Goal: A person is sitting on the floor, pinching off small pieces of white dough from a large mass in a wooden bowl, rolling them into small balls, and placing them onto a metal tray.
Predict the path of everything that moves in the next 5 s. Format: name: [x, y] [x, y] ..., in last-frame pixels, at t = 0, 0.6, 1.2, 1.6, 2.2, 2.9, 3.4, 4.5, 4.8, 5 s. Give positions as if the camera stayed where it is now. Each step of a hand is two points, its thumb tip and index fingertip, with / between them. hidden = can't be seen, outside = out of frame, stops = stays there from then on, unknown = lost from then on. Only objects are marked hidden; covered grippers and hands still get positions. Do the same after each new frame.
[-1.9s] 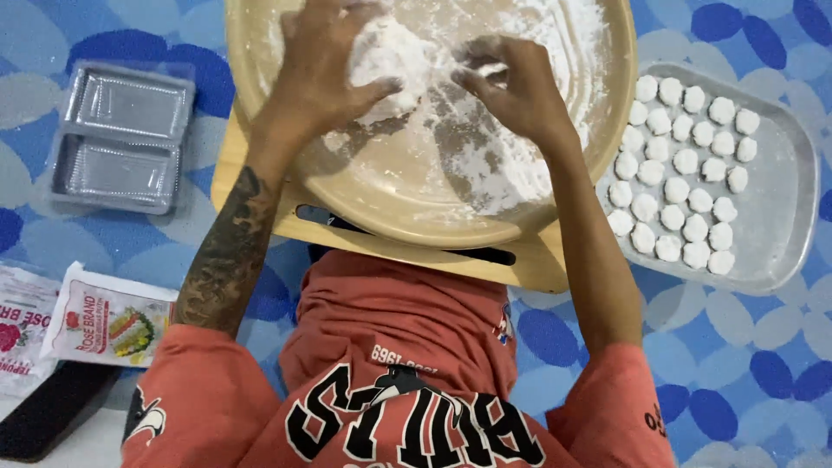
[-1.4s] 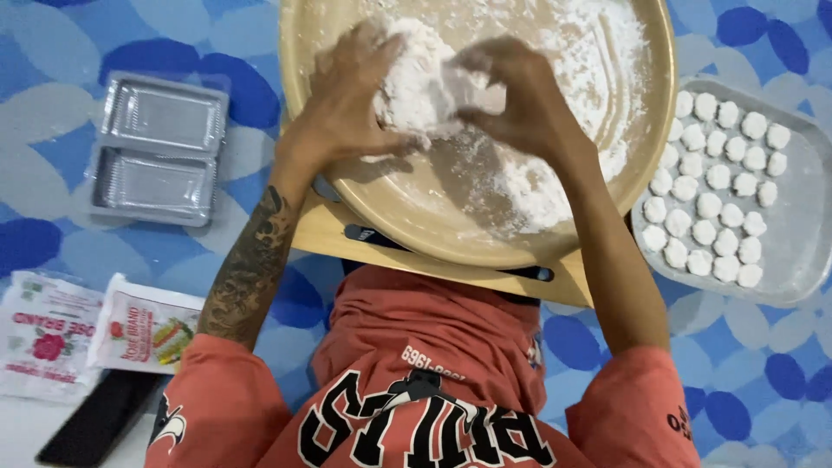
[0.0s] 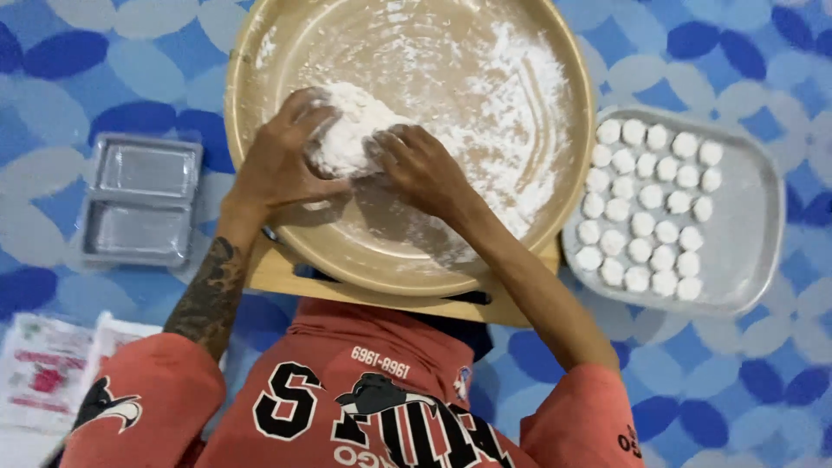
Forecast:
large mass of white dough: [351, 127] [353, 139] [340, 148] [351, 170] stops
small white dough ball: hidden hidden hidden [396, 202] [393, 213] [398, 216] [406, 212] [474, 220] [538, 219] [529, 209]
left hand: [355, 189]/[337, 116] [355, 197]/[344, 129] [357, 191]/[348, 132] [374, 205]/[356, 148] [368, 213]/[357, 155] [369, 214]/[356, 154] [370, 213]/[357, 153] [392, 230]/[373, 163] [374, 211]/[365, 155] [383, 234]/[377, 170]
right hand: [369, 177]/[379, 156] [381, 177]/[377, 168] [380, 187]/[369, 179] [389, 209]/[395, 196] [389, 224]/[400, 204] [391, 216]/[400, 211] [399, 214]/[411, 214] [477, 226]/[486, 214] [539, 224]/[555, 218] [528, 213]/[538, 205]

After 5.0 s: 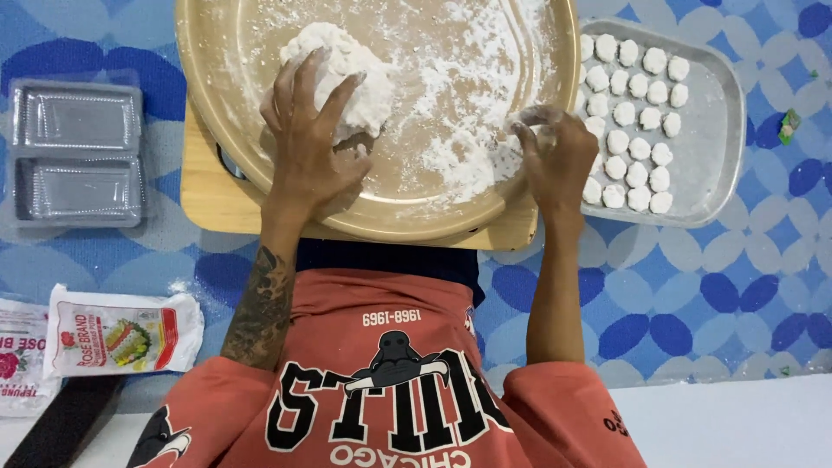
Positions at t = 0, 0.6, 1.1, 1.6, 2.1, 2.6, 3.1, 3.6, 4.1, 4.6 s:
small white dough ball: [516, 121] [497, 158] [498, 154] [493, 151] [488, 157] [484, 157] [481, 158] [476, 162] [482, 155] [480, 157]
right hand: [515, 127]/[526, 115] [497, 156]/[505, 149] [499, 160]/[510, 144] [486, 157]/[486, 152] [483, 164]/[493, 162] [484, 153]/[488, 151] [479, 164]/[478, 161] [474, 161]/[478, 163] [482, 163]/[488, 143] [480, 166]/[490, 151]

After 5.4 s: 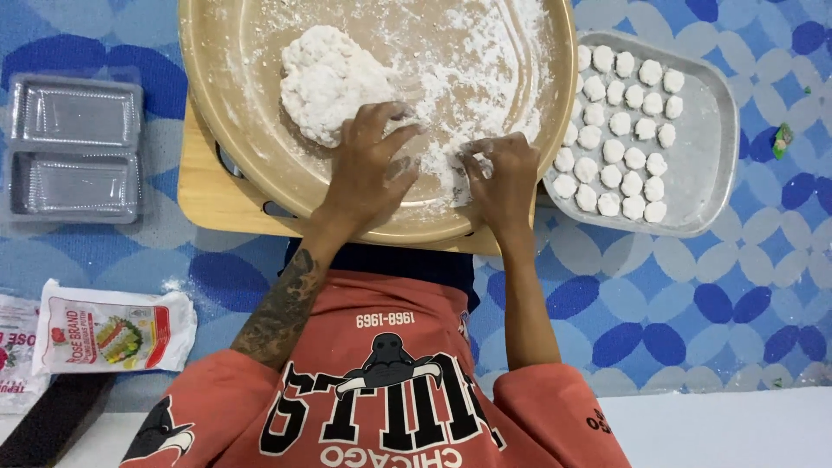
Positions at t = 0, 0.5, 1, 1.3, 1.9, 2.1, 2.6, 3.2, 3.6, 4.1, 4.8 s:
small white dough ball: [456, 155] [425, 160] [399, 167] [395, 168] [399, 173] [398, 171] [395, 168] [396, 158] [393, 165] [395, 164] [419, 121]
left hand: [411, 164]/[420, 136] [390, 168]/[397, 142] [390, 210]/[392, 170] [391, 211]/[382, 183] [388, 209]/[386, 179] [392, 213]/[390, 171] [386, 217]/[383, 191] [364, 171]/[367, 159] [381, 204]/[385, 179] [375, 202]/[381, 172] [362, 198]/[370, 159]
right hand: [464, 156]/[470, 152] [432, 161]/[440, 153] [422, 187]/[426, 193] [416, 196]/[420, 197] [423, 186]/[421, 177] [419, 196]/[419, 182] [414, 202]/[422, 197] [401, 177]/[405, 168] [418, 189]/[420, 195] [403, 176]/[405, 159] [421, 147]/[434, 134]

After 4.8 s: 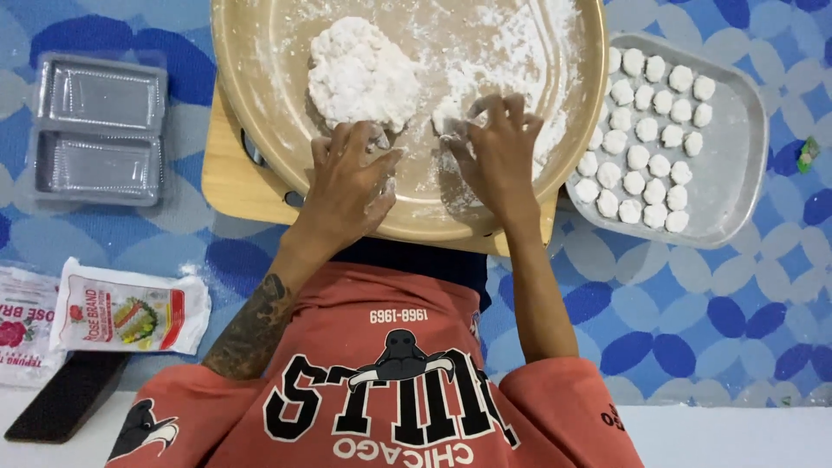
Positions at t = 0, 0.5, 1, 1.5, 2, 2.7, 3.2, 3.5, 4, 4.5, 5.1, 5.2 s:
small white dough ball: [446, 118] [448, 125] [404, 179] [406, 179] [411, 180] [413, 178] [407, 182] [424, 157] stops
left hand: [386, 194]/[396, 154] [384, 183]/[396, 159] [381, 177]/[389, 155] [395, 207]/[399, 183] [396, 210]/[401, 182] [399, 217]/[401, 200] [396, 196]/[398, 169] [416, 172]/[412, 143] [425, 165]/[412, 137] [425, 161]/[412, 134] stops
right hand: [446, 144]/[460, 132] [447, 139]/[461, 128] [417, 178]/[429, 160] [427, 194]/[432, 196] [428, 190]/[432, 187] [435, 194]/[440, 193] [426, 196]/[428, 174] [428, 167]/[441, 147] [433, 158]/[442, 151] stops

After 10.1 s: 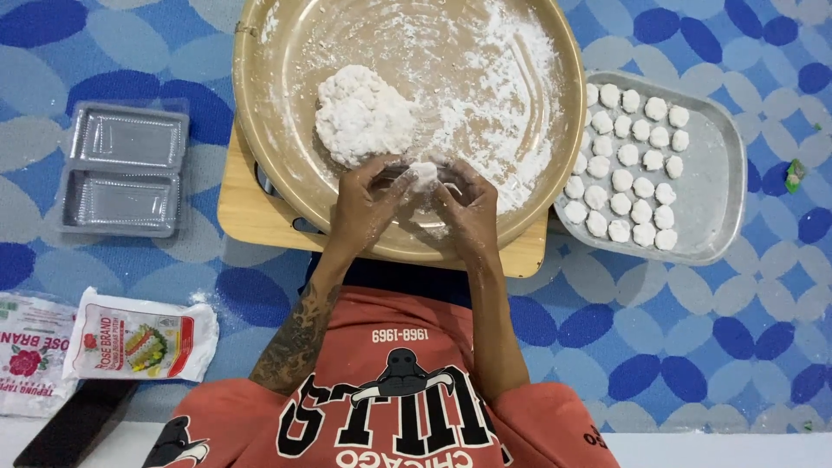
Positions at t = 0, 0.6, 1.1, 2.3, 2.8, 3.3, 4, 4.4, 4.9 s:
small white dough ball: [422, 174] [419, 171] [431, 174] [693, 241] stops
left hand: [415, 178]/[408, 156] [414, 181]/[408, 156] [426, 182]/[421, 159] [680, 229]/[683, 236] [678, 228]/[683, 229] [536, 163]/[544, 153] [382, 161]/[370, 96] stops
right hand: [427, 185]/[434, 170] [429, 183]/[440, 171] [437, 184]/[442, 175] [724, 246]/[713, 236] [709, 242]/[709, 230] [565, 169]/[567, 161] [405, 118]/[409, 100] [403, 119]/[416, 117] [411, 115]/[414, 108]

